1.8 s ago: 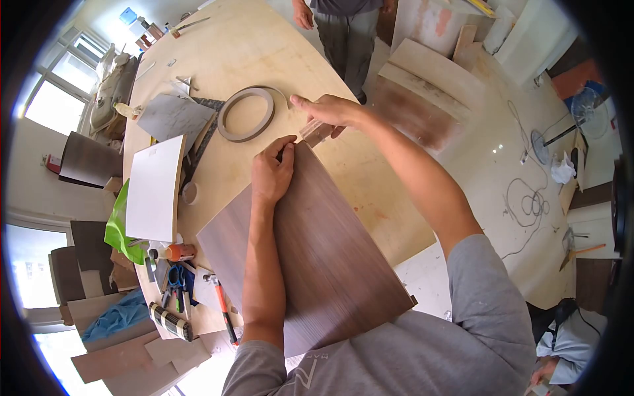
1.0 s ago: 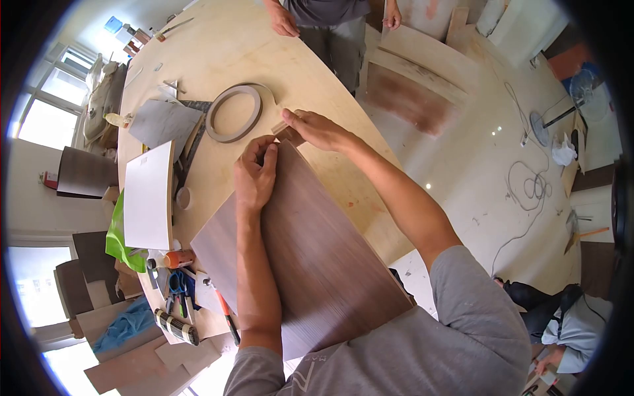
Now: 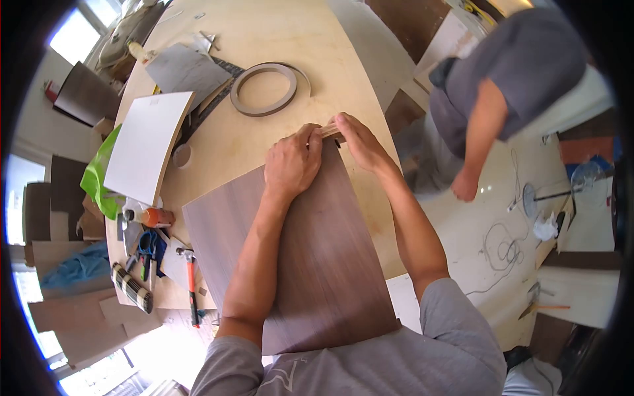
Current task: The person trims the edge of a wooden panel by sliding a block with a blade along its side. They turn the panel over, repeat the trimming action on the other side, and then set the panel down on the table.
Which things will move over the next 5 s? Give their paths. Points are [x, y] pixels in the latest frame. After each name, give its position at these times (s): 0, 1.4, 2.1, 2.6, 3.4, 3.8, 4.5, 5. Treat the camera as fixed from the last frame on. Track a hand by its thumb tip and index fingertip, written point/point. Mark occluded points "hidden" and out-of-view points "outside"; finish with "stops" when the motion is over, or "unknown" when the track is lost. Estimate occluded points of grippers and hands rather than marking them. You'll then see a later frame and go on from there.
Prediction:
brown wood-grain panel: [295, 252] [307, 247] [306, 247] [306, 246] [307, 249] [308, 249] [306, 264] [310, 258]
wooden trimming block with blade: [332, 132] [331, 134] [327, 132] [337, 132] [329, 129] [333, 131] [372, 190] [354, 201]
left hand: [317, 132]/[315, 131] [302, 136]/[298, 143] [306, 138]/[298, 133] [307, 136]/[305, 134] [305, 136]/[299, 134] [306, 135]/[300, 139] [314, 132]/[300, 148] [311, 133]/[299, 150]
right hand: [339, 117]/[333, 131] [347, 116]/[339, 126] [348, 110]/[333, 118] [355, 114]/[342, 125] [349, 108]/[338, 119] [351, 109]/[340, 122] [374, 163]/[363, 156] [345, 170]/[331, 137]

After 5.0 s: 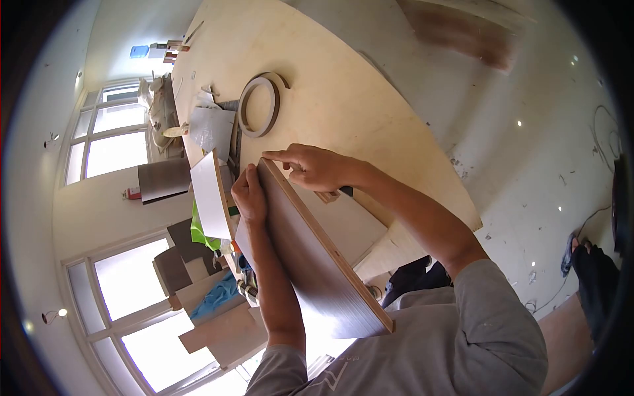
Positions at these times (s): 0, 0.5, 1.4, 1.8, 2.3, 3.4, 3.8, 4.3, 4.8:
brown wood-grain panel: [302, 262] [300, 260] [277, 271] [181, 354] [171, 345] [193, 329] [151, 305] [301, 241] [309, 219]
wooden trimming block with blade: [329, 194] [325, 224] [315, 301] [237, 351] [169, 383] [191, 380] outside [334, 215] [398, 204]
left hand: [249, 164]/[257, 177] [247, 166]/[256, 182] [236, 276]/[254, 270] [186, 331]/[181, 310] [183, 334]/[170, 316] [178, 312]/[173, 300] [137, 294]/[139, 271] [235, 239]/[251, 235] [245, 245]/[248, 244]
right hand: [297, 173]/[264, 155] [301, 180]/[272, 156] [264, 294]/[271, 264] outside [185, 387]/[166, 388] [213, 359]/[187, 371] [157, 370]/[142, 346] [287, 210]/[302, 203] [380, 172]/[380, 178]

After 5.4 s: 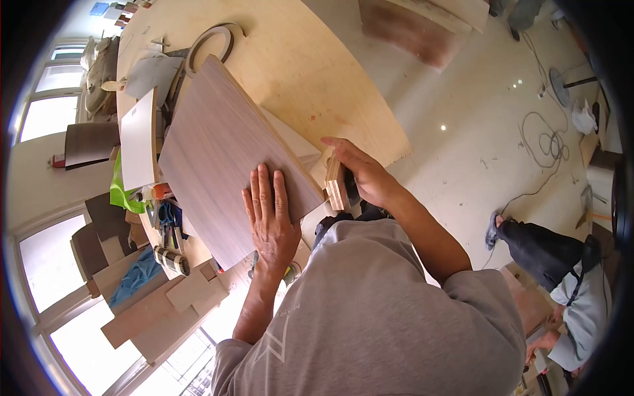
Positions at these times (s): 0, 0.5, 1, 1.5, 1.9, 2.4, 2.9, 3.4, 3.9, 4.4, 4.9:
brown wood-grain panel: [233, 163] [229, 164] [224, 161] [219, 158] [206, 147] [203, 151] [216, 132] [279, 179] [234, 167] [161, 154] [167, 136]
wooden trimming block with blade: [338, 182] [361, 161] [381, 174] [346, 174] [343, 169] [335, 184] [347, 174] [306, 140] [272, 138] [278, 140] [285, 133]
left hand: [285, 213]/[277, 171] [287, 211]/[276, 171] [298, 211]/[288, 171] [295, 194]/[295, 155] [293, 191]/[291, 148] [335, 208]/[295, 154] [330, 216]/[312, 160] [274, 195]/[259, 149] [246, 186]/[224, 134] [256, 169]/[233, 123] [260, 173]/[222, 123]
right hand: [340, 144]/[322, 143] [375, 134]/[361, 121] [389, 150]/[372, 145] [356, 134]/[348, 137] [356, 131]/[340, 144] [361, 139]/[344, 151] [358, 138]/[340, 156] [316, 107]/[303, 122] [275, 102]/[265, 113] [288, 106]/[277, 110] [296, 101]/[276, 120]

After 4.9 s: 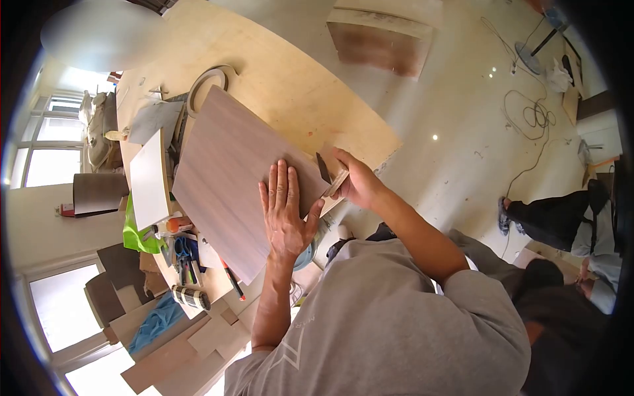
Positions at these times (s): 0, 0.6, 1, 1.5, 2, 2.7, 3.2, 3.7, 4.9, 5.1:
right hand: [337, 147]/[323, 161] [337, 154]/[322, 163] [338, 156]/[321, 167] stops

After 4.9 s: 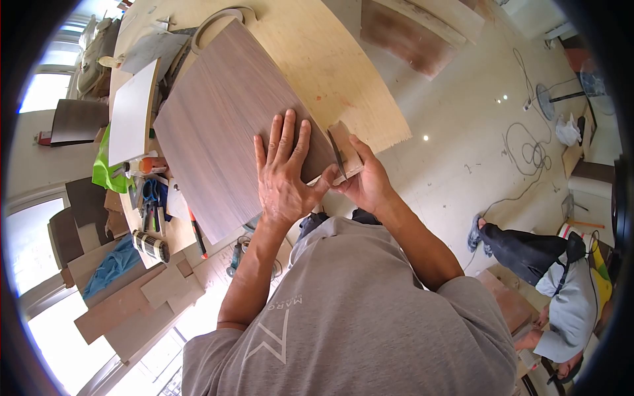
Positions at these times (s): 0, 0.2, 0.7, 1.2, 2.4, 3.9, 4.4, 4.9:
brown wood-grain panel: [239, 128] [239, 128] [227, 133] [229, 132] [217, 136] [213, 150] stops
right hand: [356, 135]/[333, 143] [354, 135]/[332, 143] [356, 136]/[328, 140] [355, 129]/[326, 139] stops

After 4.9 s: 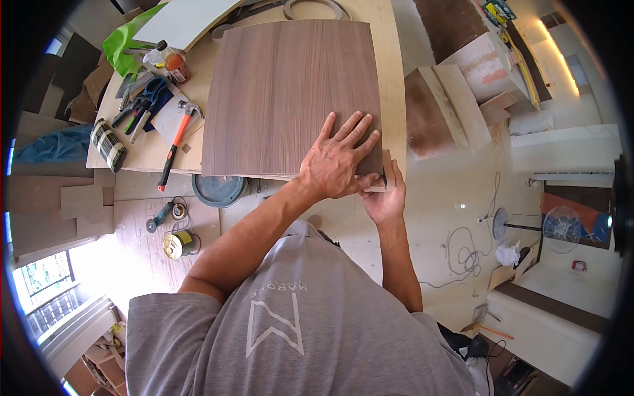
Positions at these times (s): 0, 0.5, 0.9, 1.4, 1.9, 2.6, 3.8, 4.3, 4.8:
brown wood-grain panel: [292, 97] [304, 97] [335, 99] [345, 96] [335, 94] [297, 97] [298, 96] [296, 94] [290, 96]
wooden trimming block with blade: [384, 172] [384, 174] [379, 173] [375, 171] [376, 165] [374, 166] [429, 193] [386, 188] [395, 187]
left hand: [375, 176]/[375, 131] [377, 179]/[377, 131] [377, 181]/[381, 134] [376, 177]/[381, 132] [376, 169]/[378, 127] [357, 26]/[336, 13] [364, 26]/[346, 13] [356, 22]/[338, 14] [355, 22]/[339, 14]
right hand: [396, 161]/[377, 152] [399, 161]/[376, 153] [397, 162]/[374, 151] [394, 157]/[371, 150] [395, 149]/[373, 145] [388, 154]/[368, 148] [416, 198]/[447, 192] [357, 191]/[407, 196] [382, 209]/[403, 189]

